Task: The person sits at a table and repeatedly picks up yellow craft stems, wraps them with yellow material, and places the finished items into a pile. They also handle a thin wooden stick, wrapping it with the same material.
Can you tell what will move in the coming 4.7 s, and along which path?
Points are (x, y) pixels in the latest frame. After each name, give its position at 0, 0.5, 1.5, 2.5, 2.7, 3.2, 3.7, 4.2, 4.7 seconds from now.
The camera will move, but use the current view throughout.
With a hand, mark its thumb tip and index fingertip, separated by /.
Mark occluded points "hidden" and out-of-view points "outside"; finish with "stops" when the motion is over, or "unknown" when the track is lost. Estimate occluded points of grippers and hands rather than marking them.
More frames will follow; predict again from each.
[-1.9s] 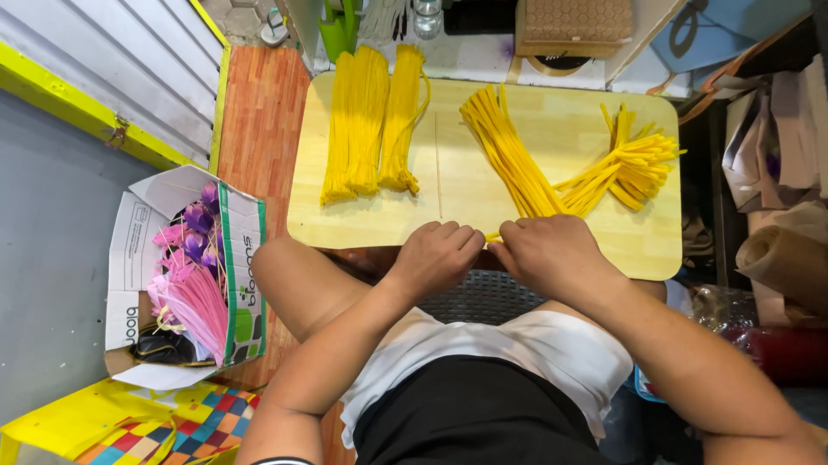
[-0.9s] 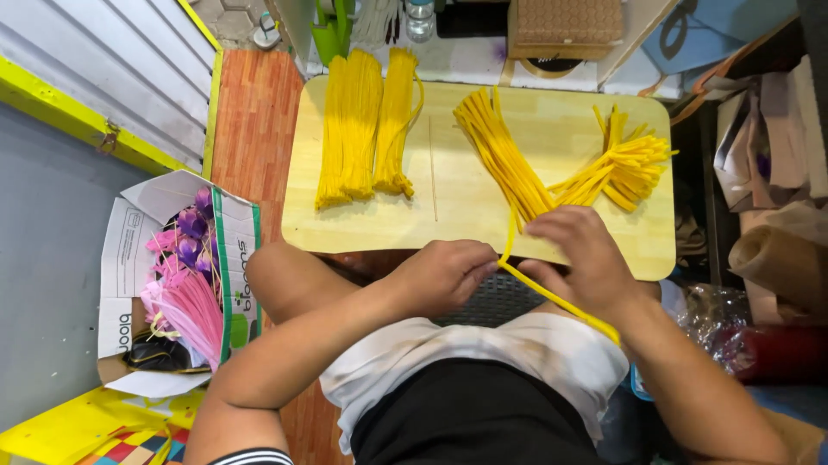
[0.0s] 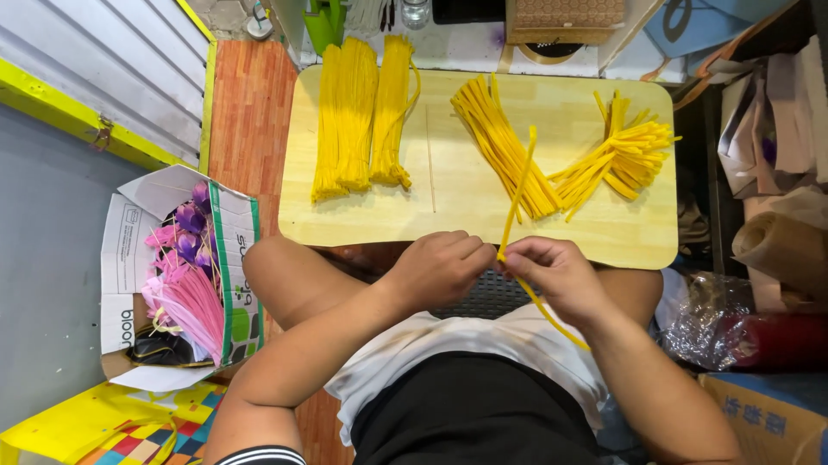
yellow pipe cleaner bundle with twisted stem: (502, 258) (498, 238) (629, 143) hidden hidden hidden hidden hidden hidden
small bunch of yellow pipe cleaners: hidden hidden hidden (519, 139) (530, 130) (481, 228) (486, 270) (488, 230) (481, 231)
left hand: (482, 261)/(488, 255) (493, 244)/(504, 254) (473, 235)/(483, 241) (466, 237)/(473, 243) (464, 226)/(473, 229) (452, 165)/(466, 178) (456, 171)/(455, 200) (478, 192)/(505, 210) (475, 206)/(474, 223)
right hand: (504, 258)/(497, 257) (502, 240)/(506, 230) (643, 138)/(645, 142) (517, 147)/(523, 146) (524, 135)/(534, 133) (488, 252)/(495, 238) (495, 298)/(482, 291) (495, 251)/(487, 263) (488, 256)/(502, 281)

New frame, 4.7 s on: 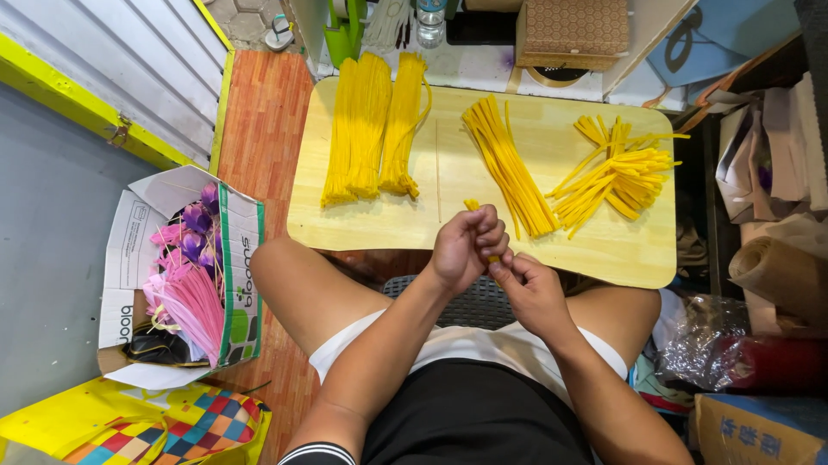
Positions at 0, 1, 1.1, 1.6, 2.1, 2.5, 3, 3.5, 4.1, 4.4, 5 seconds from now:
small bunch of yellow pipe cleaners: (485, 238) (478, 248) (477, 257) (486, 261) (500, 246) (494, 250) (497, 250) (489, 251) (478, 233) (466, 204) (460, 201)
single yellow pipe cleaner: hidden hidden hidden hidden hidden hidden hidden hidden hidden (512, 147) (647, 68)
left hand: (480, 213)/(478, 229) (479, 202)/(466, 220) (474, 201)/(463, 221) (485, 216)/(476, 234) (498, 231)/(517, 254) (510, 212)/(518, 252) (507, 218)/(513, 263) (499, 220)/(506, 259) (471, 236)/(473, 249) (461, 211)/(471, 219) (459, 206)/(469, 213)
right hand: (491, 263)/(503, 288) (486, 282)/(478, 279) (500, 277)/(481, 273) (494, 273)/(480, 269) (492, 267)/(492, 273) (504, 258)/(500, 247) (495, 267)/(487, 274) (486, 266)/(483, 279) (515, 162)/(518, 165) (512, 138)/(516, 139) (639, 79)/(648, 70)

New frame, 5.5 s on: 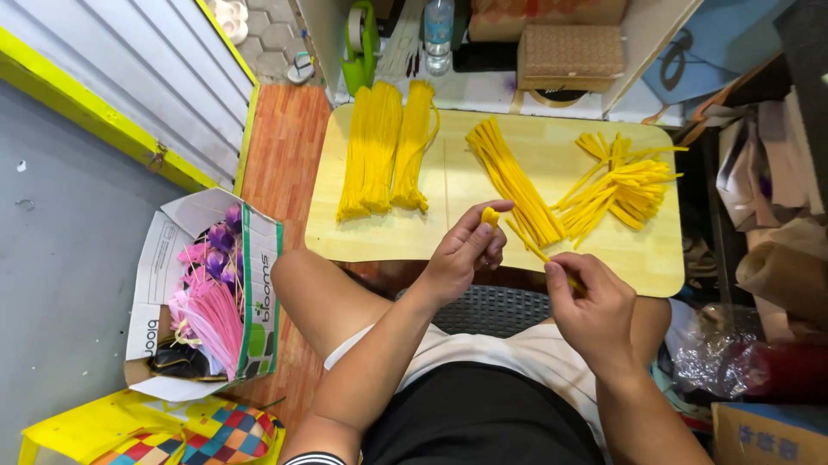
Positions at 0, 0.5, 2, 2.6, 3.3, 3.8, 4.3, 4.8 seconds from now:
small bunch of yellow pipe cleaners: (489, 218) (517, 245) (533, 251) (538, 260) (532, 266) (527, 271) (510, 264) (494, 246)
single yellow pipe cleaner: (543, 257) (566, 278) (564, 278) (568, 282) (554, 273) (554, 279) (540, 272) (516, 251)
left hand: (486, 225)/(508, 207) (508, 244)/(541, 239) (523, 251)/(555, 243) (536, 259)/(568, 248) (530, 272)/(549, 248) (537, 282)/(544, 264) (527, 271)/(533, 256) (503, 247)/(516, 239)
right hand: (549, 260)/(551, 262) (560, 272)/(558, 269) (558, 272)/(558, 268) (553, 264)/(549, 265) (549, 266)/(545, 268) (553, 275)/(553, 269) (547, 275)/(550, 271) (529, 277)/(540, 256)

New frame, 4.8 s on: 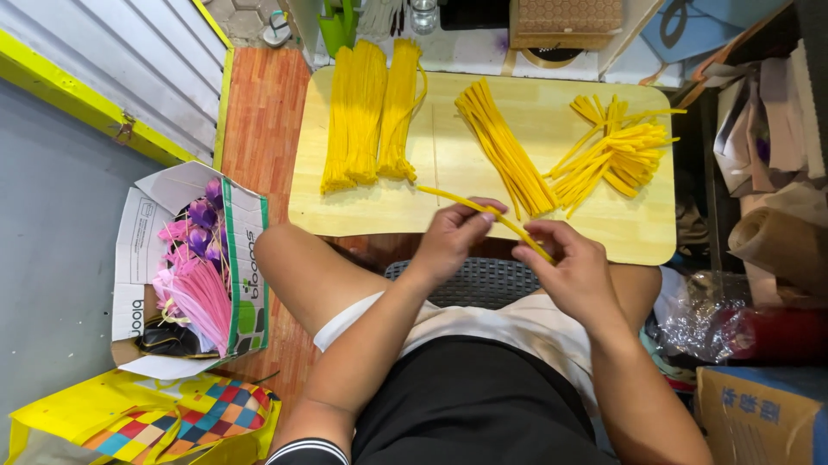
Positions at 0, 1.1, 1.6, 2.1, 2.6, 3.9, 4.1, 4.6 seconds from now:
single yellow pipe cleaner: (505, 221) (503, 259) (553, 221) (558, 225) (555, 227) (558, 232) (594, 334) (509, 266)
left hand: (491, 218)/(504, 208) (512, 269)/(515, 269) (519, 248)/(525, 238) (526, 248)/(529, 258) (518, 248)/(526, 260) (494, 247)/(493, 236) (509, 294)/(505, 289) (495, 271)/(494, 269)
right hand: (518, 248)/(529, 226) (484, 224)/(481, 214) (625, 171)/(608, 170) (650, 158)/(629, 159) (640, 163)/(623, 171) (510, 229)/(502, 247) (515, 291)/(509, 289) (565, 240)/(556, 238)

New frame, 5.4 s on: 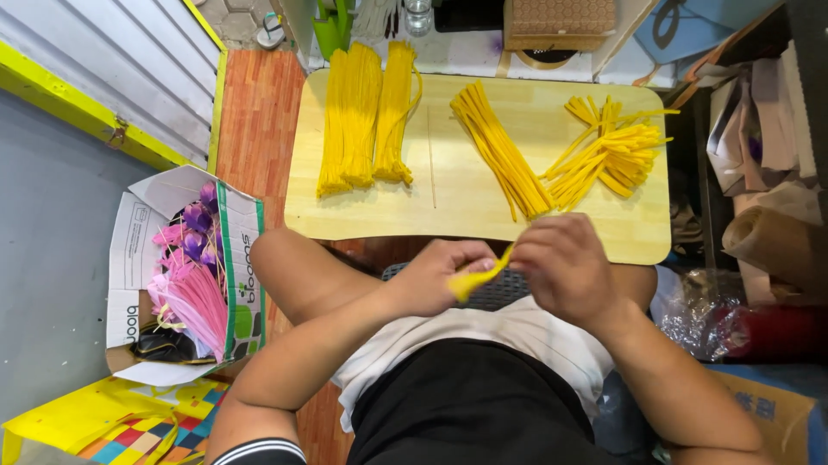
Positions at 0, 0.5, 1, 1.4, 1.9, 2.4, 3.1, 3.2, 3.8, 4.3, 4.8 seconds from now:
small bunch of yellow pipe cleaners: hidden hidden (473, 259) (509, 285) (488, 281) (433, 234) (438, 248) (444, 254) (459, 270) (462, 271) hidden
single yellow pipe cleaner: (498, 265) (501, 247) (485, 238) (491, 266) (496, 244) (414, 208) (431, 218) (443, 222) (473, 235) (478, 237) (482, 241)
thin wooden stick: (431, 156) (431, 156) (431, 156) (431, 156) (431, 156) (431, 156) (468, 150) (471, 145) (491, 161) (489, 161) (480, 220)
left hand: (496, 261)/(499, 275) (485, 262)/(483, 260) (500, 243)/(502, 255) (459, 214)/(506, 255) (495, 251)/(495, 255) (418, 216)/(421, 218) (433, 230)/(434, 230) (439, 235)/(440, 234) (459, 252)/(460, 250) (461, 249)/(465, 250) (466, 255)/(462, 252)
right hand: (509, 260)/(509, 253) (501, 255)/(497, 250) (512, 243)/(509, 238) (520, 249)/(509, 247) (519, 241)/(511, 238) (464, 197)/(472, 189) (486, 183)/(487, 178) (502, 192)/(497, 184) (526, 207)/(516, 192) (533, 202)/(526, 196) (527, 216)/(527, 217)

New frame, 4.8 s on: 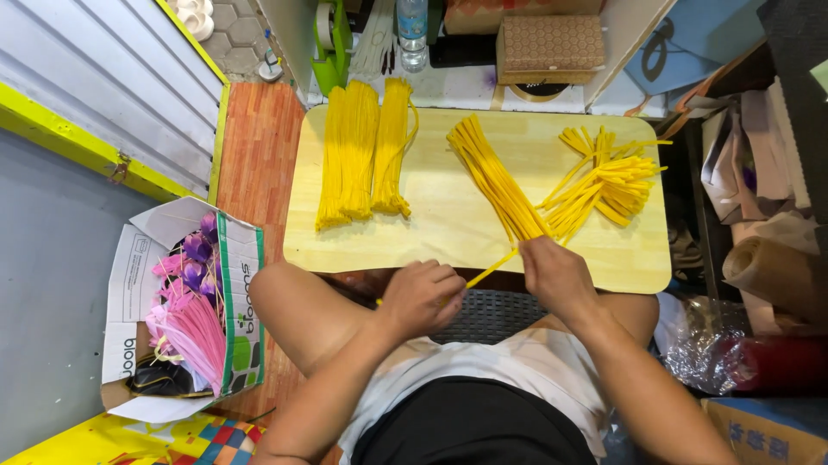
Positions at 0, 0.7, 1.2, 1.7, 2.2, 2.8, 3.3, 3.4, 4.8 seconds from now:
small bunch of yellow pipe cleaners: hidden hidden hidden hidden hidden hidden (468, 307) (462, 290) hidden
single yellow pipe cleaner: (479, 278) (455, 291) (452, 302) (470, 307) (476, 301) (482, 263) (492, 278) (484, 255) (477, 253)
thin wooden stick: (476, 261) (463, 333) (439, 351) (445, 337) (450, 318) (465, 254) (458, 286) (463, 246) (498, 256)
left hand: (464, 294)/(460, 290) (427, 282)/(421, 277) (425, 297)/(420, 291) (443, 312)/(438, 305) (450, 303)/(447, 305) (466, 289)/(462, 289) (478, 291)/(479, 295) (469, 275)/(473, 273) (463, 259)/(461, 258)
right hand: (524, 251)/(523, 252) (500, 311)/(509, 315) (491, 312)/(496, 319) (497, 308)/(498, 311) (496, 294)/(501, 302) (502, 262)/(494, 267) (508, 271)/(503, 279) (501, 257)/(492, 259) (504, 259)/(505, 263)

